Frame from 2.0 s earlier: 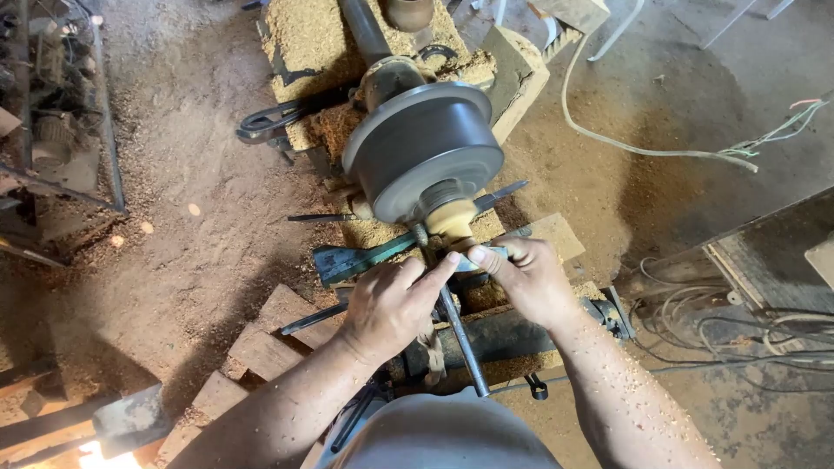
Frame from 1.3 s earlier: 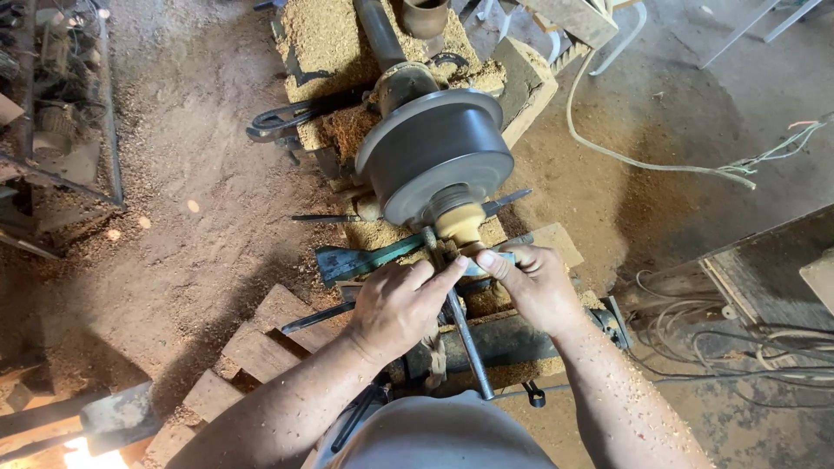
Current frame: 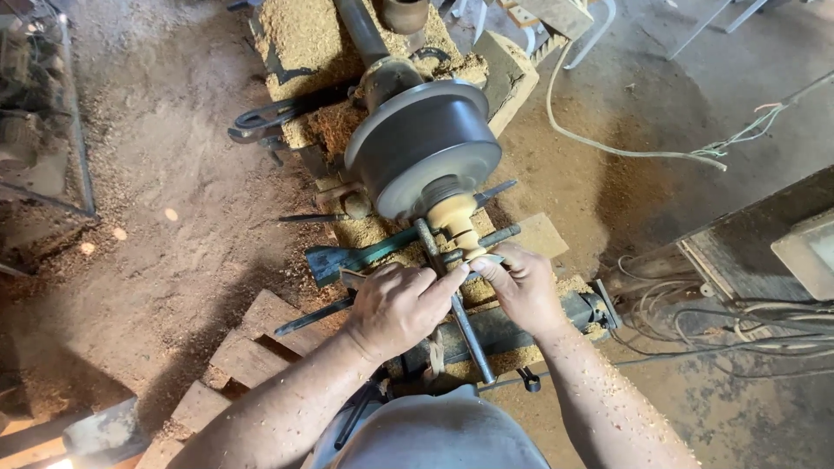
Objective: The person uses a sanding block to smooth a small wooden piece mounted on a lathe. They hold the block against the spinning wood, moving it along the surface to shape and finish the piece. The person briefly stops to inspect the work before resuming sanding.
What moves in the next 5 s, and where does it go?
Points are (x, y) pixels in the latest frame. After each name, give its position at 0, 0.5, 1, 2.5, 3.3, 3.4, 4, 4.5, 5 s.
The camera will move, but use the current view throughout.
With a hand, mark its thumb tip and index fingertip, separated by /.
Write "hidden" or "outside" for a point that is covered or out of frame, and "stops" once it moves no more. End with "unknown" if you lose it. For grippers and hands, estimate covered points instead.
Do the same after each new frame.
left hand: (441, 284)/(472, 267) (442, 281)/(476, 260) (447, 276)/(483, 257) (448, 279)/(477, 252) (460, 279)/(442, 290) (457, 277)/(441, 289) (451, 273)/(440, 292) (453, 279)/(437, 304) (448, 278)/(434, 302)

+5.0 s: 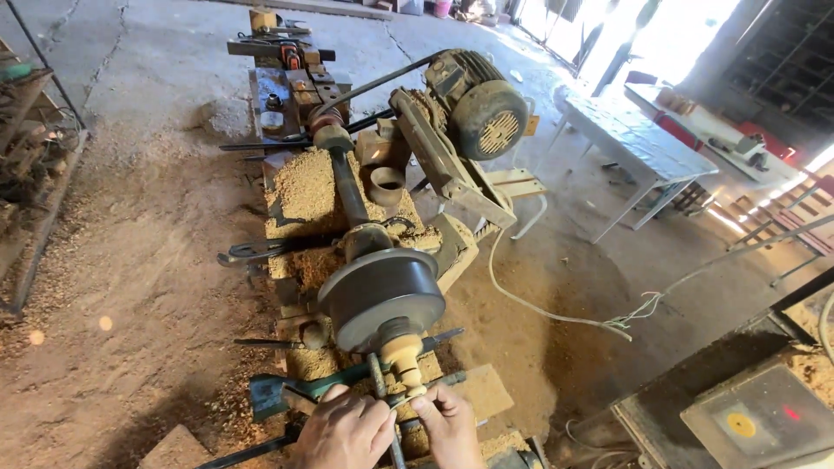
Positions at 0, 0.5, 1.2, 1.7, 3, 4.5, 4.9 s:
left hand: (390, 409)/(374, 431) (391, 405)/(377, 425) (394, 401)/(382, 415) (394, 402)/(382, 412) (396, 418)/(396, 411) (388, 409)/(407, 389) (388, 411)/(409, 391)
right hand: (413, 395)/(417, 409) (418, 396)/(426, 412) (415, 392)/(421, 409) (415, 391)/(422, 408) (428, 397)/(433, 415) (418, 387)/(430, 398) (418, 397)/(434, 406)

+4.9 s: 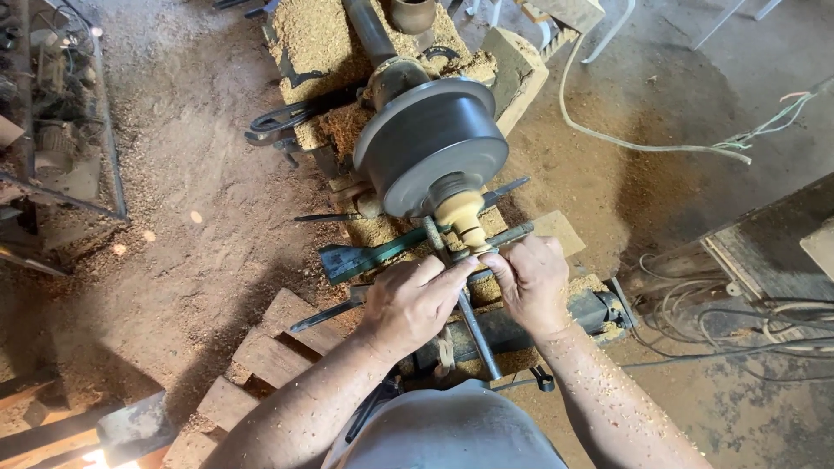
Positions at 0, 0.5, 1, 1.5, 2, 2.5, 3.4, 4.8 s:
blue-green sandpaper strip: (477, 259) (477, 259) (482, 252) (483, 254) (483, 259) (476, 237) (472, 237) (425, 372)
left hand: (453, 278)/(475, 257) (450, 277)/(470, 246) (456, 273)/(471, 244) (466, 257)/(482, 241) (462, 275)/(480, 255) (448, 265)/(471, 234) (447, 261)/(467, 228) (356, 394)/(318, 383)
right hand: (486, 259)/(505, 266) (483, 258)/(506, 264) (500, 249)/(507, 237) (494, 254)/(492, 248) (495, 255)/(491, 253) (484, 226)/(491, 241) (484, 221)/(495, 241) (488, 397)/(490, 363)

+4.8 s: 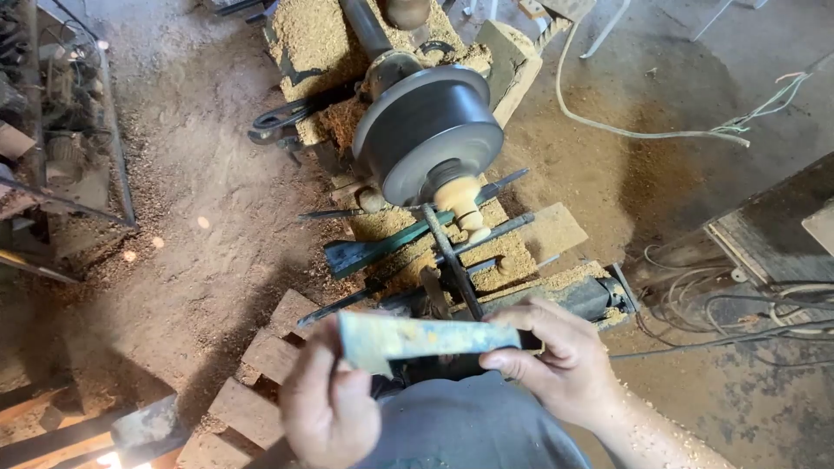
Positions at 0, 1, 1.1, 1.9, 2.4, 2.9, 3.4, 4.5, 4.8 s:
blue-green sandpaper strip: (424, 337) (306, 318) (306, 315) (323, 321) (358, 261) (364, 246) (353, 269) (353, 280) (470, 214)
left hand: (358, 360)/(320, 341) (456, 342)/(444, 307) (457, 334)/(445, 300) (446, 318)/(438, 293) (456, 245)/(471, 232) (443, 244)/(476, 223) (441, 242)/(477, 214) (450, 235)/(479, 217) (452, 236)/(478, 220)
right hand: (485, 362)/(487, 330) (468, 327)/(474, 336) (467, 320)/(465, 315) (466, 318)/(467, 303) (482, 239)/(485, 233) (482, 223)/(482, 221) stops

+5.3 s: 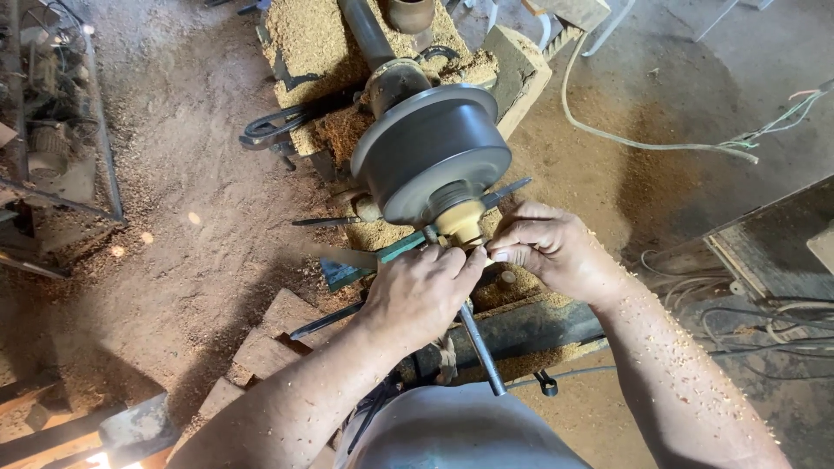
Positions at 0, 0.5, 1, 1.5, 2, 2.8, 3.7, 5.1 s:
blue-green sandpaper strip: (361, 259) (355, 267) (350, 269) (336, 289) (337, 303) (345, 281) (472, 249) (487, 301)
left hand: (457, 272)/(482, 258) (451, 268)/(480, 257) (447, 271)/(477, 261) (446, 271)/(478, 258) (452, 270)/(483, 257) (439, 273)/(473, 259) (437, 277)/(462, 248) (481, 317)/(484, 290)
right hand: (495, 257)/(489, 252) (497, 244)/(498, 252) (488, 248)/(493, 254) (486, 248)/(495, 255) (486, 247)/(496, 259) (484, 249)/(491, 255) (486, 235)/(494, 257) (500, 290)/(516, 313)

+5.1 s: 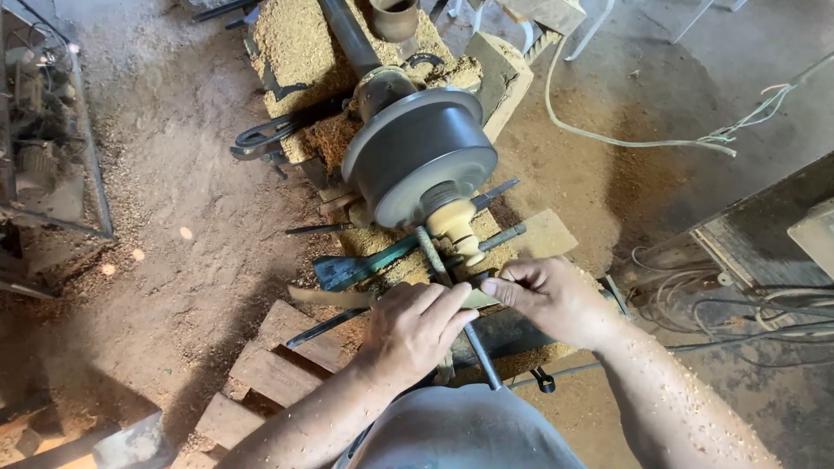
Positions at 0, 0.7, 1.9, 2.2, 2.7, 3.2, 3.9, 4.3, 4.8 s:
blue-green sandpaper strip: (477, 298) (469, 255) (341, 291) (344, 290) (347, 264) (471, 247) (476, 249) (352, 280) (361, 298)
left hand: (472, 314)/(473, 287) (455, 267)/(466, 262) (435, 275)/(470, 249) (445, 268)/(472, 253) (448, 265)/(471, 254) (449, 269)/(476, 249) (453, 266)/(479, 253) (447, 280)/(481, 257) (456, 294)/(484, 279)
right hand: (489, 287)/(505, 309) (480, 257)/(481, 254) (477, 250)/(474, 244) (480, 249)/(477, 244) (476, 251)/(475, 249) (478, 250)/(475, 246) (486, 249)/(486, 249) (480, 262)/(486, 262) (488, 277)/(491, 271)

